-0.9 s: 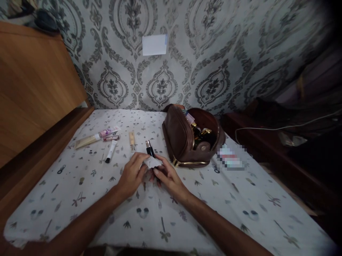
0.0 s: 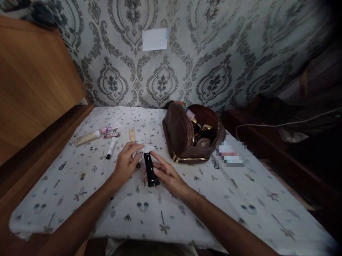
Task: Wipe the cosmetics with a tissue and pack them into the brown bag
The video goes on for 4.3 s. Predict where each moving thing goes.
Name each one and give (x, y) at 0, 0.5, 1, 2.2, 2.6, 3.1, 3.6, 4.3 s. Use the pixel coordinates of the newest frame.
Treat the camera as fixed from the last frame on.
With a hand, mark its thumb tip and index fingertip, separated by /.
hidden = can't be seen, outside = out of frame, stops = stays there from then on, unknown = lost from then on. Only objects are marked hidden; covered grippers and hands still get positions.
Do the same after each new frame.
black cosmetic tube: (150, 168) (159, 163) (154, 169) (161, 169) (160, 170) (164, 161) (163, 171) (157, 157)
white tissue: (142, 151) (153, 162) (140, 151) (159, 165) (143, 154) (171, 181) (153, 158) (133, 156)
left hand: (140, 152)/(145, 147) (149, 164)/(157, 160) (141, 152)/(144, 145) (152, 166)/(160, 160) (144, 155)/(147, 147) (161, 182)/(170, 177) (150, 162)/(154, 155) (143, 152)/(137, 150)
right hand: (153, 168)/(149, 150) (158, 159)/(154, 150) (154, 166)/(148, 160) (158, 158)/(154, 157) (159, 158)/(152, 156) (163, 154)/(161, 149) (159, 158)/(157, 161) (171, 166)/(163, 156)

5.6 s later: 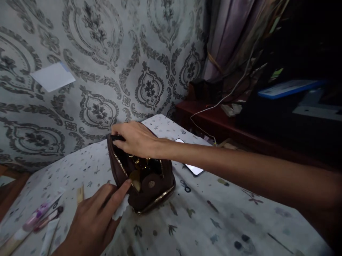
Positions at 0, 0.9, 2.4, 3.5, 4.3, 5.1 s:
beige cosmetic tube with silver cap: (81, 198) (81, 198) (101, 217) (111, 214) (100, 246) (108, 218)
white tissue: (121, 207) (118, 228) outside outside outside (77, 252)
left hand: (111, 207)/(129, 182) (110, 228)/(124, 199) outside outside/(89, 240) outside/(92, 249) outside/(90, 223)
right hand: (117, 140)/(115, 139) (121, 132)/(120, 135) (62, 254)/(76, 242) outside/(89, 245) outside (84, 234)/(99, 222)

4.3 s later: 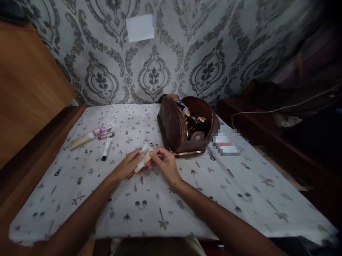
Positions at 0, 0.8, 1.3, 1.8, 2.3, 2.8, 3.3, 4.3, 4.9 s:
beige cosmetic tube with silver cap: (143, 162) (151, 151) (148, 149) (151, 159) (153, 159) (155, 159) (149, 159) (151, 157) (154, 153)
white tissue: (143, 156) (139, 154) (133, 150) (141, 161) (151, 165) (145, 164) (146, 168) (141, 158) (133, 150)
left hand: (146, 152)/(148, 157) (141, 167)/(139, 148) (137, 145)/(134, 142) (147, 159)/(147, 160) (152, 163)/(155, 154) (153, 165)/(145, 155) (148, 167)/(147, 160) (154, 158)/(140, 151) (140, 144)/(137, 149)
right hand: (149, 150)/(152, 157) (162, 141)/(163, 143) (159, 145)/(163, 145) (151, 154)/(160, 151) (163, 154)/(171, 160) (176, 150)/(168, 143) (168, 154)/(156, 149) (168, 148)/(168, 148) (165, 146)/(162, 141)

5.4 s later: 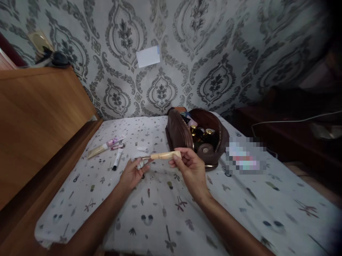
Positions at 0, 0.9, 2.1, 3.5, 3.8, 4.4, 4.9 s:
beige cosmetic tube with silver cap: (162, 156) (158, 164) (158, 163) (163, 171) (174, 173) (195, 180) (209, 195)
white tissue: (141, 163) (138, 163) (142, 162) (155, 176) (160, 175) (178, 186) (177, 195)
left hand: (142, 156)/(141, 155) (142, 154)/(138, 170) (144, 154)/(144, 164) (158, 178)/(159, 176) (166, 178)/(169, 171) (166, 188)/(182, 190) (183, 195)/(192, 190)
right hand: (172, 154)/(175, 151) (166, 164)/(167, 161) (163, 166)/(167, 161) (168, 160)/(168, 157) (181, 165)/(179, 162) (205, 169)/(202, 169) (227, 186)/(225, 193)

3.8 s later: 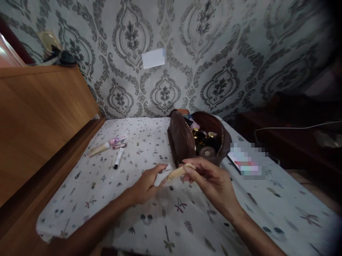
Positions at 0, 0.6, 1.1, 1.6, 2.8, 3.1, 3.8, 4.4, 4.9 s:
beige cosmetic tube with silver cap: (176, 174) (197, 182) (211, 197) (212, 194) (234, 205) (239, 197) (228, 200) (227, 203) (226, 206)
white tissue: (162, 176) (179, 186) (178, 195) (187, 196) (194, 202) (190, 192) (197, 192) (205, 208) (196, 206)
left hand: (168, 178)/(171, 172) (168, 188)/(183, 191) (184, 196)/(193, 192) (186, 202)/(192, 205) (201, 216)/(195, 214) (202, 207)/(203, 213) (190, 195)/(210, 186) (195, 211)/(211, 183) (200, 207)/(213, 194)
right hand: (184, 166)/(181, 163) (208, 171)/(204, 171) (229, 189)/(226, 195) (234, 185)/(229, 192) (260, 194)/(263, 213) (277, 199)/(271, 201) (258, 201)/(255, 214) (219, 201)/(214, 210) (266, 211)/(256, 219)

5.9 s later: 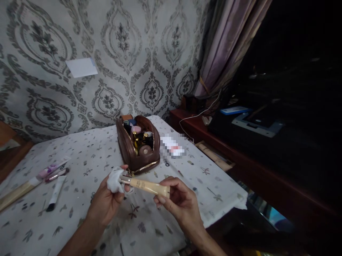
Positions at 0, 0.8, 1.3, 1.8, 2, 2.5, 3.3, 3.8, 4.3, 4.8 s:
beige cosmetic tube with silver cap: (146, 186) (170, 135) (143, 123) hidden hidden hidden hidden hidden (133, 136) (133, 136)
white tissue: (116, 181) (125, 147) (122, 150) (123, 150) (123, 149) (123, 150) (122, 152) stops
left hand: (126, 182)/(125, 165) (118, 148)/(132, 138) (117, 151)/(129, 141) (119, 149)/(131, 141) (120, 148)/(132, 140) (116, 153)/(132, 140) (116, 154)/(131, 138) stops
right hand: (157, 195)/(161, 188) (181, 138)/(185, 130) (144, 121)/(143, 118) (130, 132)/(127, 130) (132, 132)/(126, 132) (133, 131)/(127, 133) (135, 131)/(132, 131) (137, 132)/(135, 132) stops

